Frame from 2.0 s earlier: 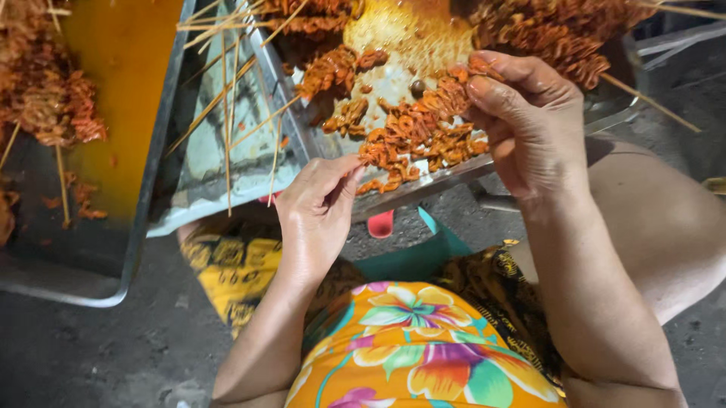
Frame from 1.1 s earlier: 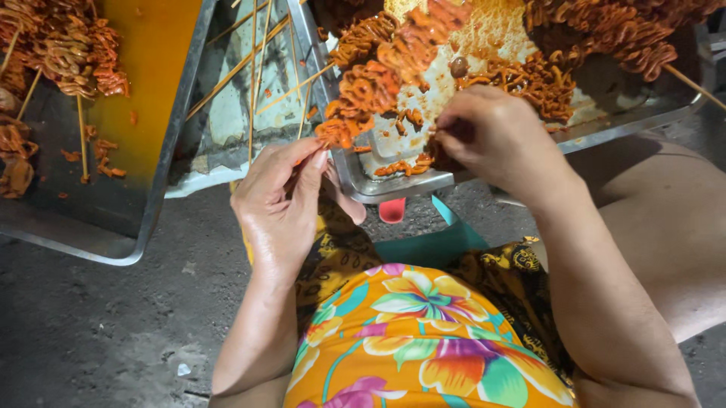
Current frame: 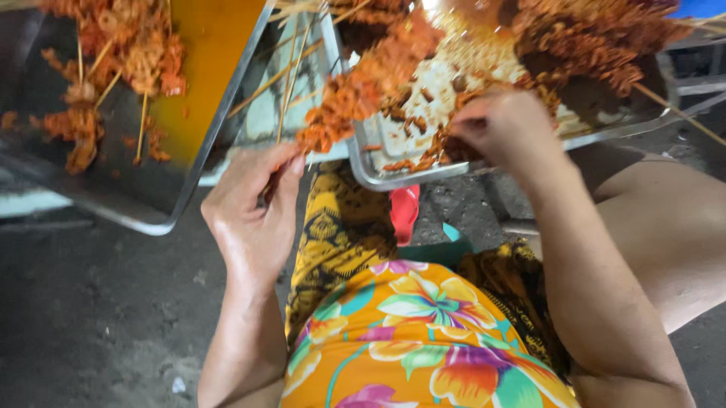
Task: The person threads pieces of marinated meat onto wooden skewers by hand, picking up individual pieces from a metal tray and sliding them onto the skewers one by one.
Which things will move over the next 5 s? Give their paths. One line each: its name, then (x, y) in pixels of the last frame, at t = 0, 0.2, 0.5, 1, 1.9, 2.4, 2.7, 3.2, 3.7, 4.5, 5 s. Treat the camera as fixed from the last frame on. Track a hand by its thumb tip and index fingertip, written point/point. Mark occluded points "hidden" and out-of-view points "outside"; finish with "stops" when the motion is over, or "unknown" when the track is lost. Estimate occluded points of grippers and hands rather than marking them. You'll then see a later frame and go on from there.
long, fully loaded meat skewer: (369, 83) (370, 86) (368, 89) (376, 91) (381, 100) (381, 100) (388, 103) (387, 106) (400, 118) (417, 112) (421, 112)
left hand: (299, 157)/(291, 150) (304, 156)/(295, 146) (304, 155)/(296, 145) (309, 156)/(301, 146) (315, 157)/(308, 152) (316, 157)/(308, 150) (319, 158)/(312, 151) (319, 162)/(311, 153) (333, 166)/(328, 155) (346, 165)/(340, 153) (346, 165)/(344, 151)
right hand: (449, 128)/(455, 119) (446, 129)/(447, 123) (457, 129)/(455, 117) (481, 111)/(479, 103) (479, 104)/(485, 94) (494, 120)/(506, 107) (453, 109)/(460, 102) (473, 102)/(478, 91) (478, 107)/(474, 90) (504, 83)/(501, 65) (504, 80)/(502, 69)

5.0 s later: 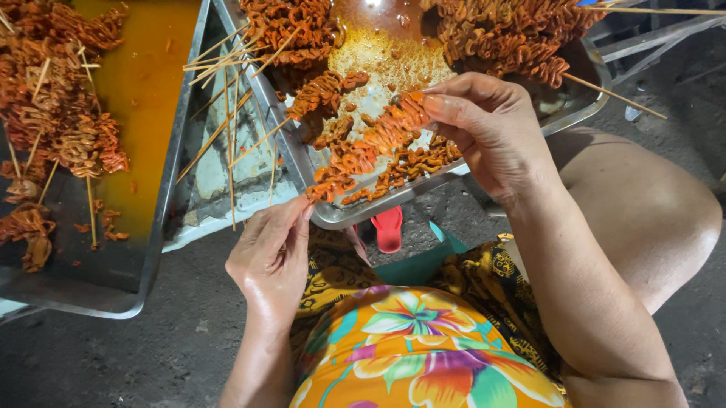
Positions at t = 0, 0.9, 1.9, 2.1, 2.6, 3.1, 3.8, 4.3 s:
long, fully loaded meat skewer: (370, 145) (358, 133) (523, 38) (521, 49) (526, 59) stops
left hand: (306, 208)/(300, 196) (325, 212)/(326, 195) (331, 241)/(328, 212) (328, 237)/(323, 209) (318, 235)/(316, 213) (303, 228)/(299, 208) (308, 218)/(304, 195) (306, 220)/(302, 198)
right hand: (440, 105)/(437, 94) (427, 119)/(409, 104) (542, 45)/(546, 14) (558, 48)/(574, 15) (498, 127)/(474, 84) (543, 84)/(496, 55) (524, 76)/(480, 14) (525, 87)/(491, 28)

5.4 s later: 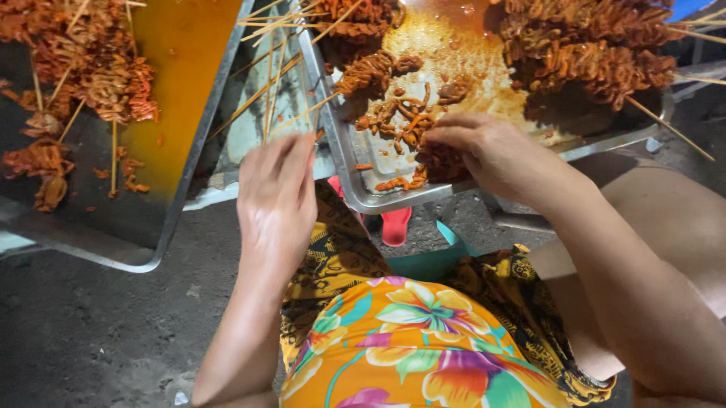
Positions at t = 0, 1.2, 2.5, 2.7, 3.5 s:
half-loaded meat skewer: (364, 74) (411, 118) (427, 138) (428, 134) (436, 124)
left hand: (309, 167)/(310, 136) (326, 169)/(327, 157) (347, 195)/(359, 172) (356, 186)/(360, 172) (366, 179)/(366, 169)
right hand: (468, 152)/(432, 135) (480, 107)/(466, 95) (478, 116)/(471, 116) (479, 115)/(471, 112) (471, 106)/(481, 77)

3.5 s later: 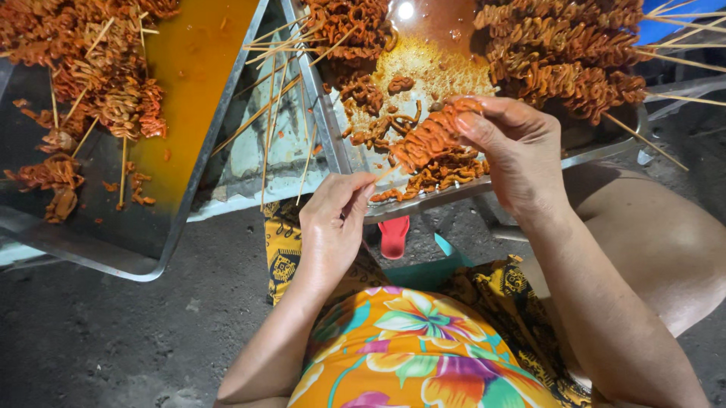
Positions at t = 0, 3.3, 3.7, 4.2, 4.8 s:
bunch of partly loaded meat skewers: (347, 27) (347, 27) (347, 27) (363, 28) (369, 55)
left hand: (369, 187)/(368, 177) outside (319, 45)/(309, 35) (305, 68)/(310, 46) (308, 93)/(312, 91)
right hand: (465, 119)/(473, 93) (476, 234)/(474, 200) (485, 219)/(482, 187) (483, 208)/(478, 176) (479, 212)/(478, 186)

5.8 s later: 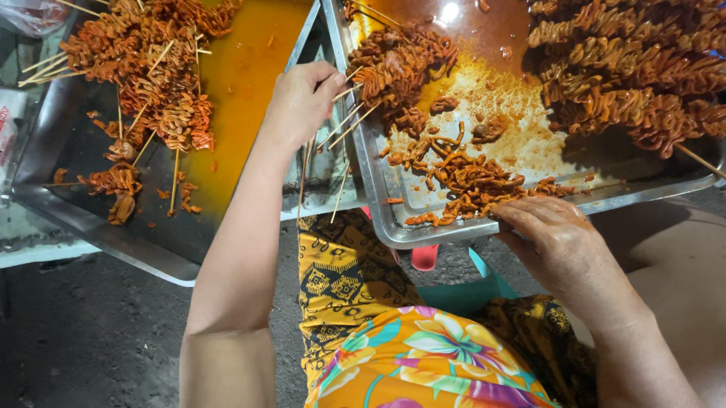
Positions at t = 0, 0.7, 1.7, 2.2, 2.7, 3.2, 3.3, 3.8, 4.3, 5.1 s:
bunch of partly loaded meat skewers: (397, 65) (394, 62) (384, 91) (409, 115) (411, 118) (408, 124) (409, 125) (414, 127) (424, 132) (445, 130)
skewer with a small meat coil: hidden hidden hidden (401, 146) (405, 160) (413, 166) (419, 166) (431, 183) (426, 166) (433, 165)
left hand: (340, 79)/(337, 94) (341, 95)/(345, 87) (344, 126)/(345, 113) (370, 188)/(379, 157) (377, 168)/(373, 145) (364, 158)/(365, 149) (365, 161)/(365, 151) (371, 174)/(374, 157) (394, 223)/(401, 183) (394, 183)/(390, 168)
right hand: (503, 238)/(501, 212) (500, 239)/(500, 211) (462, 132)/(459, 110) (446, 117)/(440, 113) (434, 134)/(440, 128) (442, 136)/(439, 128) (453, 148)/(448, 140) (465, 138)/(459, 147) (452, 139)/(448, 135) (469, 139)/(470, 104)

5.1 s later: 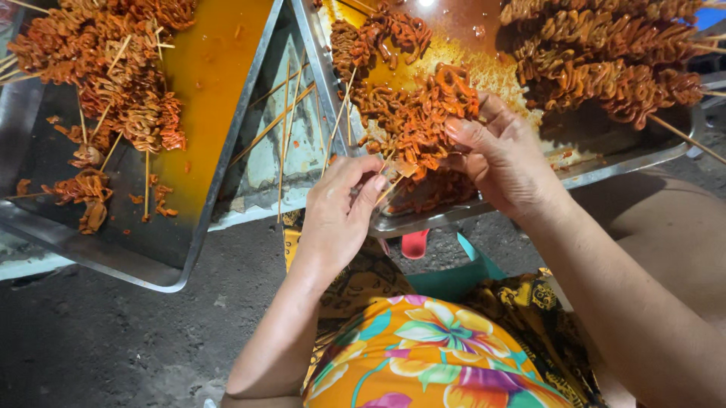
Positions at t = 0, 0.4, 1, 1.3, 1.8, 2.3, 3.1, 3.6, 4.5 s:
bunch of partly loaded meat skewers: (431, 119) (431, 117) (435, 123) (436, 124) (434, 121) (441, 123) (431, 126) (407, 116) (423, 110)
skewer with a small meat coil: (422, 156) (419, 157) (421, 163) (425, 167) (428, 162) (436, 166) (420, 152) (422, 172) (422, 172)
left hand: (383, 177)/(378, 162) (379, 173)/(375, 164) (373, 185)/(385, 178) (374, 187)/(387, 187) (375, 187)/(386, 193) (380, 185)/(388, 187) (398, 199)/(387, 180) (364, 154)/(361, 142) (306, 105)/(310, 88)
right hand: (456, 127)/(455, 92) (451, 135)/(460, 92) (457, 146)/(451, 83) (458, 145)/(458, 110) (463, 149)/(447, 119) (442, 147)/(446, 95) (449, 148)/(455, 114) (479, 154)/(476, 122) (511, 157)/(509, 132)

